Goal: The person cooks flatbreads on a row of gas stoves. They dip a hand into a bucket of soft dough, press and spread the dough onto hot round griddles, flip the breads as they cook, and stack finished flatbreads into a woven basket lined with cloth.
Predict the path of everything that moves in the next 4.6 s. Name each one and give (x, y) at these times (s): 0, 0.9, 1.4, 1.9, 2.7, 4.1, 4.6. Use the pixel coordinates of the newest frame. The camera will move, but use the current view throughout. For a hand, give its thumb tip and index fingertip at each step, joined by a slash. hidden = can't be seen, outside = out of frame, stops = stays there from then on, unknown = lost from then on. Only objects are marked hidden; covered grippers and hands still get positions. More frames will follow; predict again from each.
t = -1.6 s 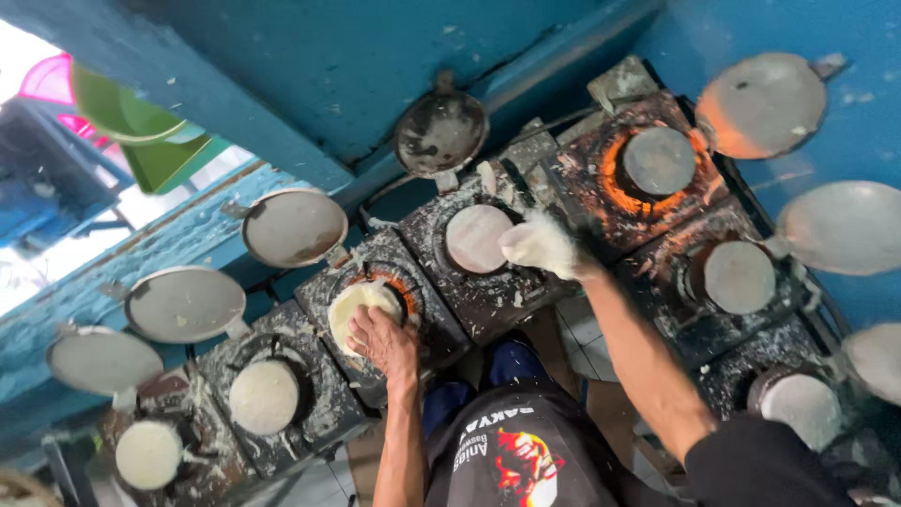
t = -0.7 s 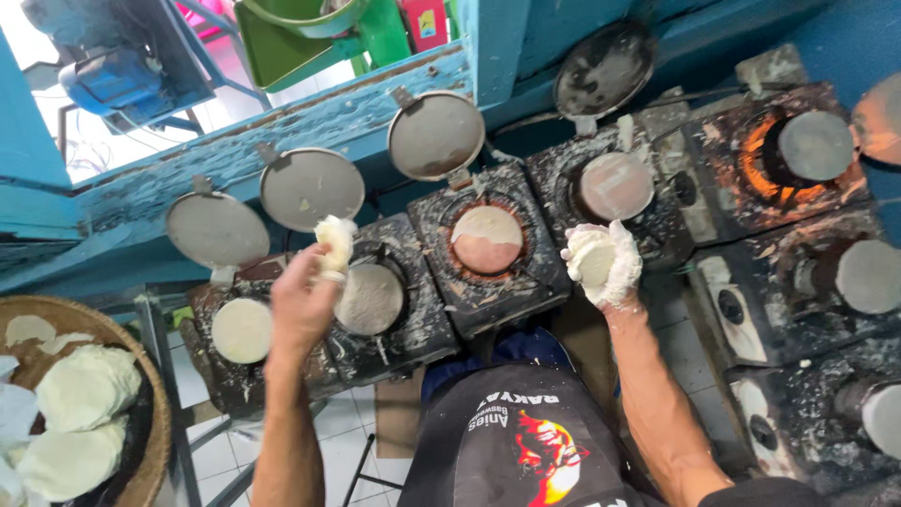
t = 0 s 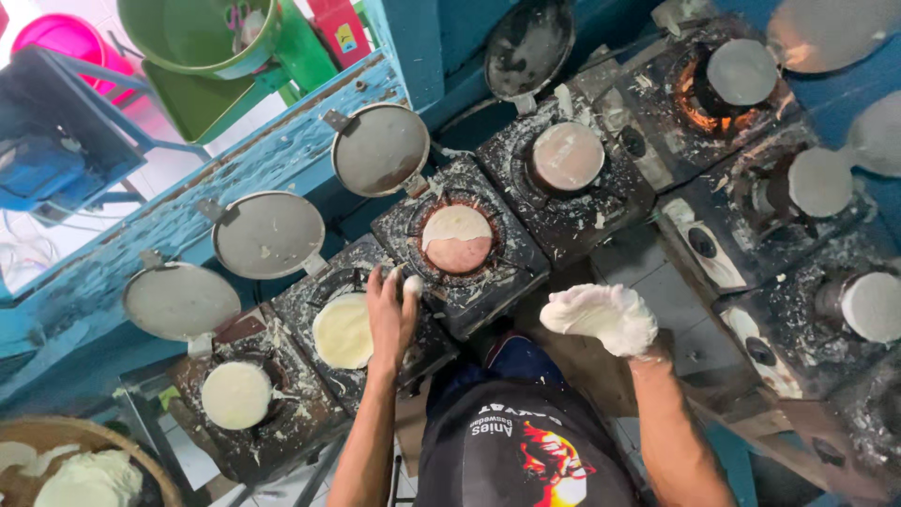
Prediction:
large lump of soft white dough: (601, 315) (633, 289) (629, 275) (572, 243) (461, 230) (489, 186) (519, 231)
torn scrap of flatbread: (456, 224) (467, 228) (468, 228) (316, 289) hidden hidden hidden
left hand: (412, 288)/(397, 269) (465, 225)/(445, 216) (472, 232)/(451, 219) (328, 293)/(316, 281) (382, 366)/(378, 326) (164, 404)/(194, 404) (195, 389)/(180, 382)
right hand: (625, 284)/(578, 291) (660, 261)/(605, 249) (647, 244)/(592, 244) (575, 213)/(538, 217) (448, 240)/(443, 211) (464, 184)/(475, 168) (516, 184)/(485, 220)

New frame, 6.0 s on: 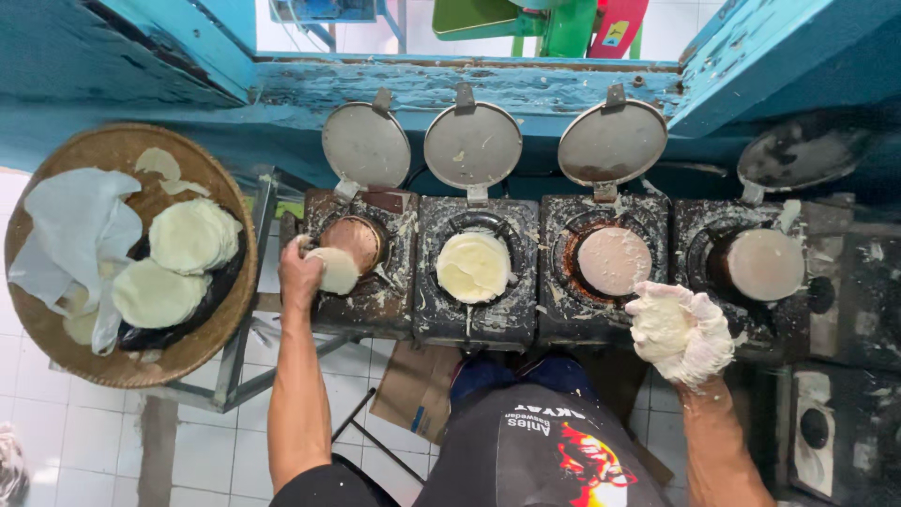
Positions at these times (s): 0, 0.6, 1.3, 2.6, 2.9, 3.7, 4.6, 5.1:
large lump of soft white dough: (680, 332) (698, 309) (702, 334) (657, 351) (665, 364) (561, 469) (530, 394) (424, 373)
stack of thin pale flatbreads: (473, 266) (473, 266) (473, 266) (484, 259) (483, 269) (483, 269) (294, 290) (199, 235)
thin round flatbread: (334, 269) (475, 259) hidden hidden hidden hidden hidden hidden
left hand: (314, 252)/(308, 233) (449, 253)/(450, 234) (477, 297)/(448, 268) (497, 277)/(476, 269) (497, 313)/(480, 279) (461, 303)/(479, 290) (257, 300)/(281, 280) (154, 234)/(173, 223)
right hand: (707, 293)/(652, 287) (760, 285)/(687, 262) (730, 307)/(682, 291) (668, 324)/(624, 319) (690, 335)/(645, 330) (601, 472)/(562, 433) (563, 365)/(522, 353) (452, 343)/(415, 331)

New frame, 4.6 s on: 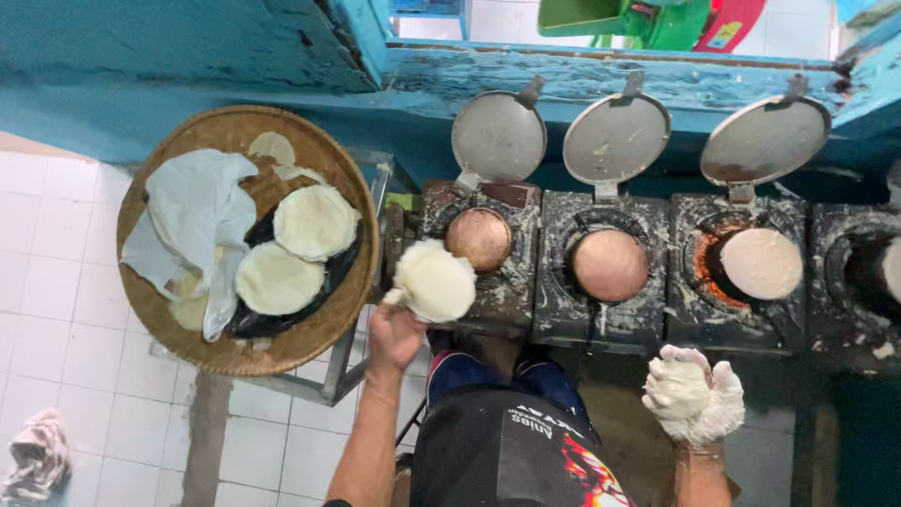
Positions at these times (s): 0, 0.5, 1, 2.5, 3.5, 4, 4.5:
large lump of soft white dough: (691, 396) (584, 370) (663, 369) (634, 264) (650, 203) (470, 242) (469, 267)
stack of thin pale flatbreads: (435, 280) (318, 222) stops
left hand: (396, 290)/(416, 270) (275, 220)/(291, 210) (324, 245)/(321, 215) (595, 347)/(598, 344) (538, 307)/(540, 300) (535, 300)/(538, 290) (543, 301)/(540, 282)
right hand: (730, 367)/(680, 353) (618, 339)/(569, 327) (698, 364)/(670, 340) (585, 280)/(598, 249) (626, 208)/(605, 193) (463, 263)/(446, 237) (457, 270)/(448, 237)

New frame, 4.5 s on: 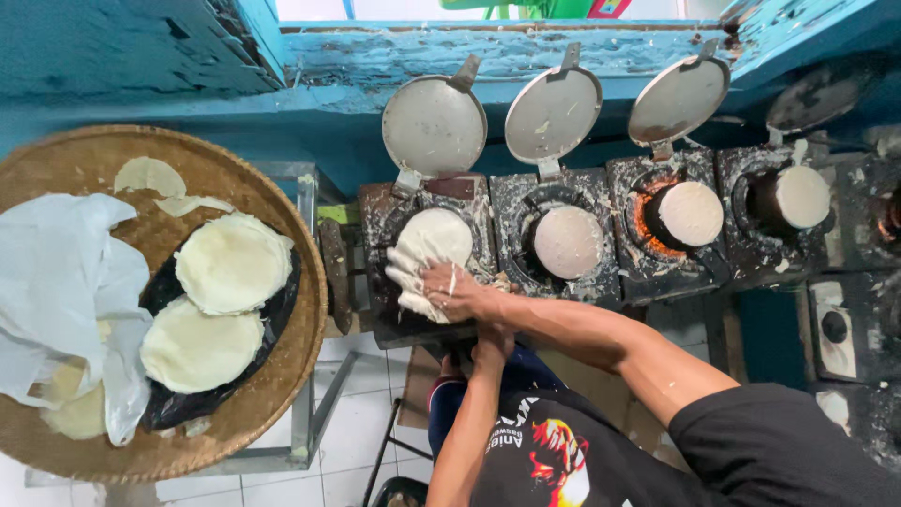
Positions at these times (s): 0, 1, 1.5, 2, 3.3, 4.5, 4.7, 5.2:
large lump of soft white dough: (425, 270) (496, 171) (509, 225) (716, 447) outside outside outside outside
left hand: (505, 289)/(495, 269) (499, 290)/(504, 283) (487, 294)/(494, 287) (516, 383)/(514, 375) outside outside outside outside
right hand: (412, 277)/(395, 243) (485, 158)/(462, 163) (530, 188)/(493, 197) (741, 431)/(700, 389) outside outside outside outside

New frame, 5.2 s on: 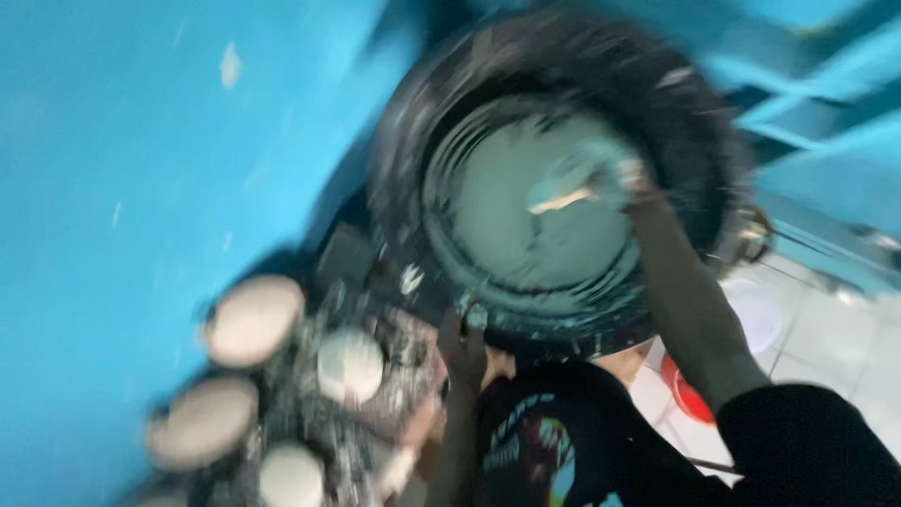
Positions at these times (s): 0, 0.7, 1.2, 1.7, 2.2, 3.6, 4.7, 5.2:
large lump of soft white dough: (580, 177) (581, 213) (632, 221) (563, 244) (345, 340) (355, 355) hidden hidden
thin round flatbread: (349, 365) (349, 365) (353, 365) (300, 461) (294, 476) (294, 476) (286, 477) outside
left hand: (468, 320)/(462, 308) (334, 358)/(319, 334) (358, 369)/(348, 346) (281, 495)/(277, 483) (305, 497)/outside (339, 485)/(307, 475) (306, 468)/(290, 474) outside
right hand: (584, 166)/(578, 157) (568, 198)/(562, 190) (620, 205)/(614, 191) (546, 233)/(538, 216) (348, 369)/(335, 356) (360, 392)/(342, 383) unknown

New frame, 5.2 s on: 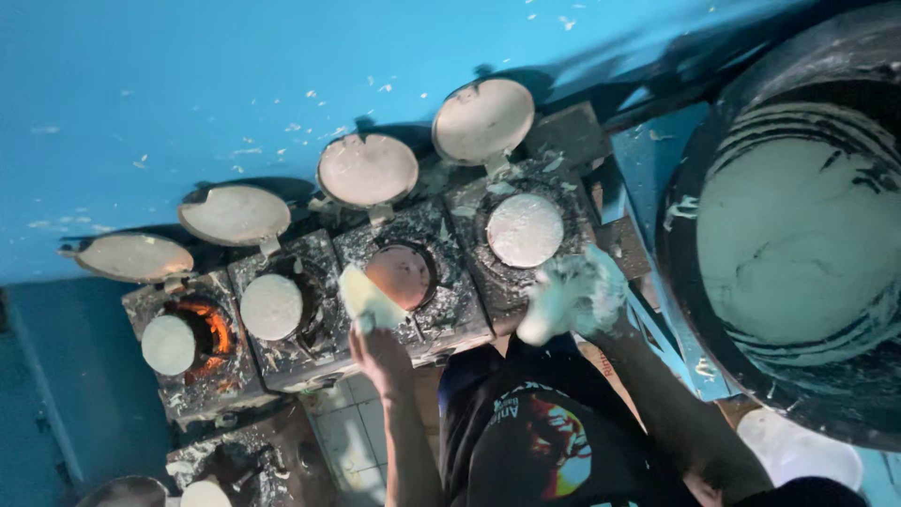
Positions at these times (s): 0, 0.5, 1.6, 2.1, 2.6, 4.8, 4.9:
thin round flatbread: (369, 299) (256, 300) (249, 317) (249, 317) (272, 308) (226, 499) (226, 499)
left hand: (376, 323)/(370, 304) (276, 319)/(262, 300) (273, 494)/(292, 457) (292, 451)/(291, 412) (315, 291)/(266, 272) (277, 503)/(237, 496) (278, 502)/(237, 494)

